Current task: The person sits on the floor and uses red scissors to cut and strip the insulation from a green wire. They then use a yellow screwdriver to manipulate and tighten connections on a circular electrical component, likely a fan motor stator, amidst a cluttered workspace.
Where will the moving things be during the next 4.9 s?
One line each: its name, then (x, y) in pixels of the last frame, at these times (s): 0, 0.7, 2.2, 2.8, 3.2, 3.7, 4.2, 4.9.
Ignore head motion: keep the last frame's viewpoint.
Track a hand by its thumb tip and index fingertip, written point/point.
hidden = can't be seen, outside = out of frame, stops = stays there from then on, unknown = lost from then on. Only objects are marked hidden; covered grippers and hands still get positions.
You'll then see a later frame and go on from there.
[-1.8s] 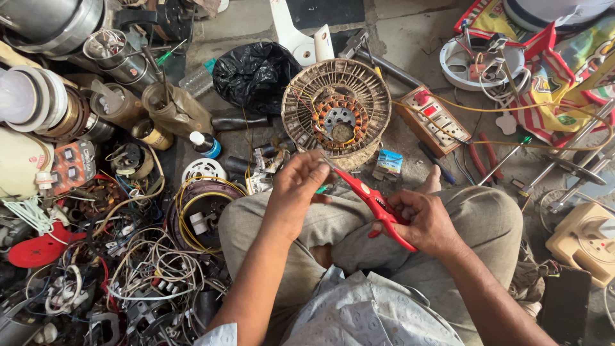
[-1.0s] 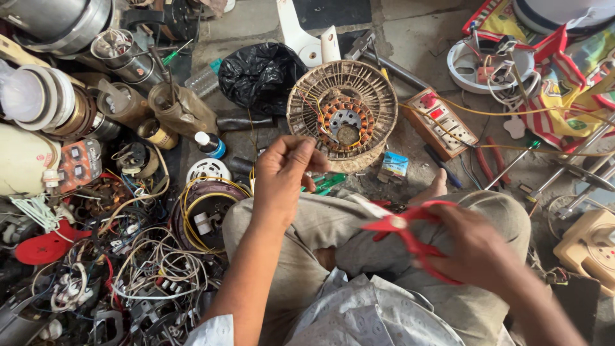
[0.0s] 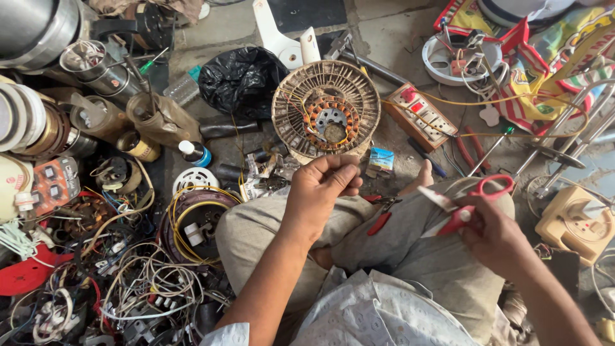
red-handled scissors: (466, 213) (374, 190) (388, 157) (376, 196) (444, 119) (403, 149) (397, 131) (402, 177)
left hand: (353, 169)/(356, 161) (363, 188)/(359, 187) (353, 187)/(327, 180) (363, 196)/(352, 192) (340, 185)/(326, 177) (346, 205)/(336, 179) (340, 204)/(317, 170) (334, 167)/(332, 158)
right hand: (462, 232)/(460, 203) (371, 163)/(359, 170) (373, 181)/(372, 170) (369, 168)/(357, 179) (416, 144)/(422, 127) (366, 215)/(373, 176) (354, 211)/(365, 162) (394, 163)/(392, 154)

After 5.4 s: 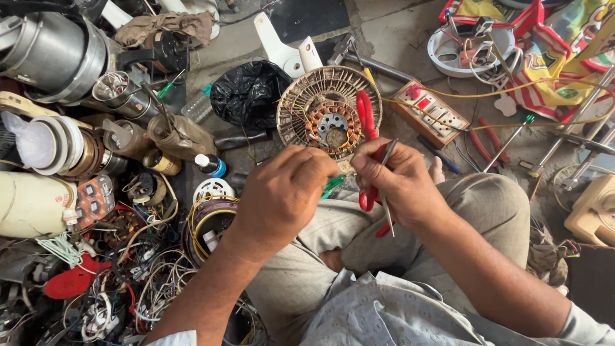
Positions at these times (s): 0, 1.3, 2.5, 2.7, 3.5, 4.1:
red-handled scissors: (375, 163) (441, 166) (388, 200) (383, 198) (373, 207) (397, 182)
short thin red wire: hidden (322, 243) (351, 192) (353, 195) hidden hidden
left hand: (327, 172)/(330, 165) (317, 209)/(317, 197) (279, 167)/(278, 161) (346, 194)/(346, 185) (355, 189)/(359, 188) (355, 187)/(352, 181)
right hand: (362, 162)/(359, 162) (411, 180)/(421, 152) (378, 194)/(374, 195) (372, 199)/(368, 198) (368, 199)/(361, 194) (381, 176)/(381, 177)

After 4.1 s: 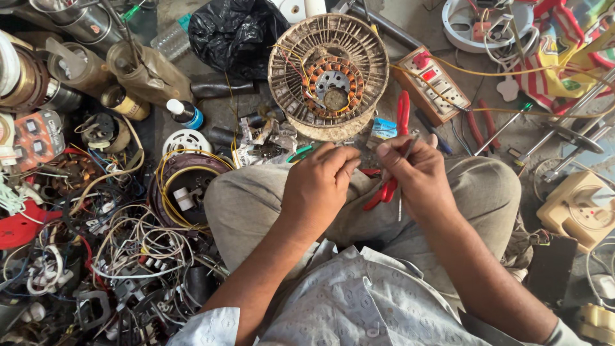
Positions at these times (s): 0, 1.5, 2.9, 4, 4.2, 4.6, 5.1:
red-handled scissors: (400, 159) (384, 151) (386, 141) (368, 153) (381, 150) (381, 140) (454, 108)
short thin red wire: hidden (352, 145) (346, 196) (342, 157) (342, 160) (341, 191) (317, 161)
left hand: (357, 161)/(354, 155) (348, 155)/(343, 154) (340, 153)/(346, 157) (339, 160)/(337, 158) (334, 162)/(333, 159) (340, 163)/(341, 162) (319, 158)/(314, 153)
right hand: (384, 151)/(382, 152) (375, 143)/(369, 145) (370, 141)/(366, 141) (352, 155)/(344, 154) (369, 151)/(360, 150) (366, 163)/(361, 132) (441, 111)/(429, 104)

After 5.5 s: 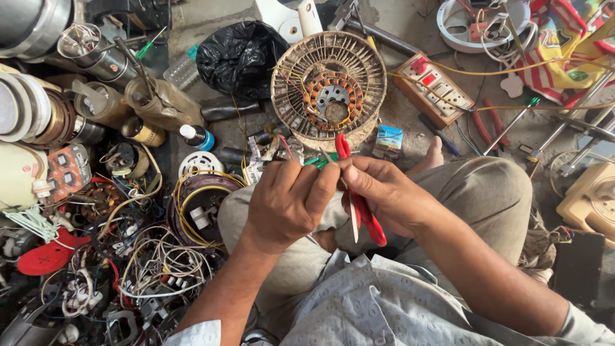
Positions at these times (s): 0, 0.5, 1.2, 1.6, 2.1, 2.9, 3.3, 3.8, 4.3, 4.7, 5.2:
red-handled scissors: (356, 192) (375, 178) (357, 159) (389, 172) (391, 170) (382, 119) (399, 182) (371, 200) (362, 170) (400, 148) (435, 126)
short thin red wire: (286, 150) (279, 156) (281, 155) (282, 154) (271, 148) (320, 231) (278, 149) (286, 149) hidden hidden hidden
left hand: (330, 174)/(332, 162) (325, 177)/(329, 169) (332, 179)/(327, 177) (330, 180)/(330, 168) (318, 175)/(319, 164) (333, 187)/(337, 190) (328, 178)/(329, 168) (331, 179)/(334, 173) (336, 182)/(335, 171) (335, 176)/(327, 169) (330, 174)/(323, 168)
right hand: (353, 168)/(332, 174) (362, 163)/(361, 175) (346, 174)/(339, 171) (383, 159)/(371, 156) (398, 127)/(384, 148) (359, 198)/(361, 157) (396, 140)/(378, 147) (360, 163)/(353, 184) (352, 178)/(342, 168) (385, 148)/(380, 143) (425, 130)/(415, 133)

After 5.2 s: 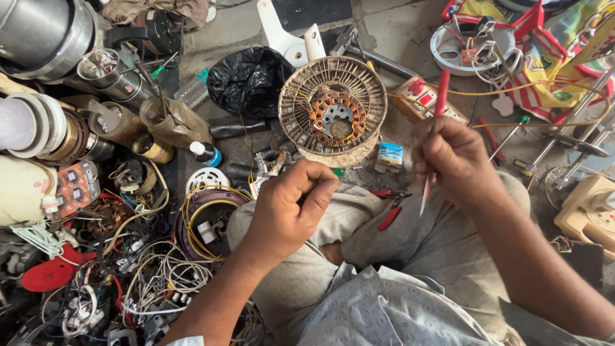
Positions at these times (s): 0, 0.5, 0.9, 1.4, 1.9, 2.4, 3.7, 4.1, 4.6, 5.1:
red-handled scissors: (433, 142) (405, 183) (417, 145) (476, 166) (412, 145) (408, 145) (380, 171) (421, 132) (402, 197) (420, 196)
short thin red wire: hidden hidden (322, 228) (298, 215) hidden hidden hidden (340, 224) (306, 153) (299, 158)
left hand: (336, 186)/(329, 180) (339, 189)/(342, 180) (354, 212)/(359, 211) (335, 203)/(339, 200) (350, 203)/(348, 200) (341, 203)/(344, 197) (358, 195)/(352, 183) (362, 205)/(363, 201) (349, 192)/(354, 180) (340, 192)/(348, 183)
right hand: (424, 145)/(414, 149) (403, 152)/(391, 168) (380, 205)/(375, 169) (422, 239)/(426, 184) (368, 213)/(382, 174) (364, 216)/(377, 175) (367, 198)/(371, 188) (384, 220)/(388, 166) (390, 182)/(376, 172) (430, 141)/(409, 168)

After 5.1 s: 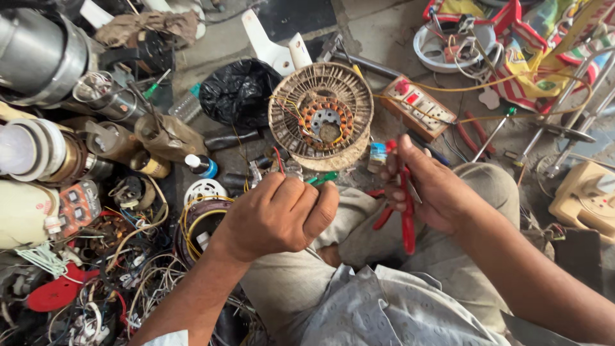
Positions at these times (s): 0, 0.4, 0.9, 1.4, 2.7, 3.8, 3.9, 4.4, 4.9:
red-handled scissors: (405, 192) (370, 198) (372, 167) (384, 158) (369, 215) (404, 206) (418, 198) (372, 177) (400, 170)
short thin red wire: (279, 161) (278, 163) (302, 200) (324, 235) (293, 156) (290, 153) (291, 155) (353, 201) (352, 219)
left hand: (320, 191)/(326, 182) (320, 193)/(324, 183) (336, 188)/(335, 185) (349, 203)/(351, 206) (338, 186)/(341, 174) (334, 176)/(336, 171) (337, 176)/(337, 173) (348, 177)/(348, 176) (335, 177)/(339, 179)
right hand: (409, 138)/(392, 166) (361, 166)/(352, 185) (358, 192)/(360, 180) (372, 211)/(366, 176) (356, 192)/(341, 192) (430, 152)/(404, 180) (439, 147)/(415, 169) (363, 177)/(352, 176) (385, 160)/(384, 165)

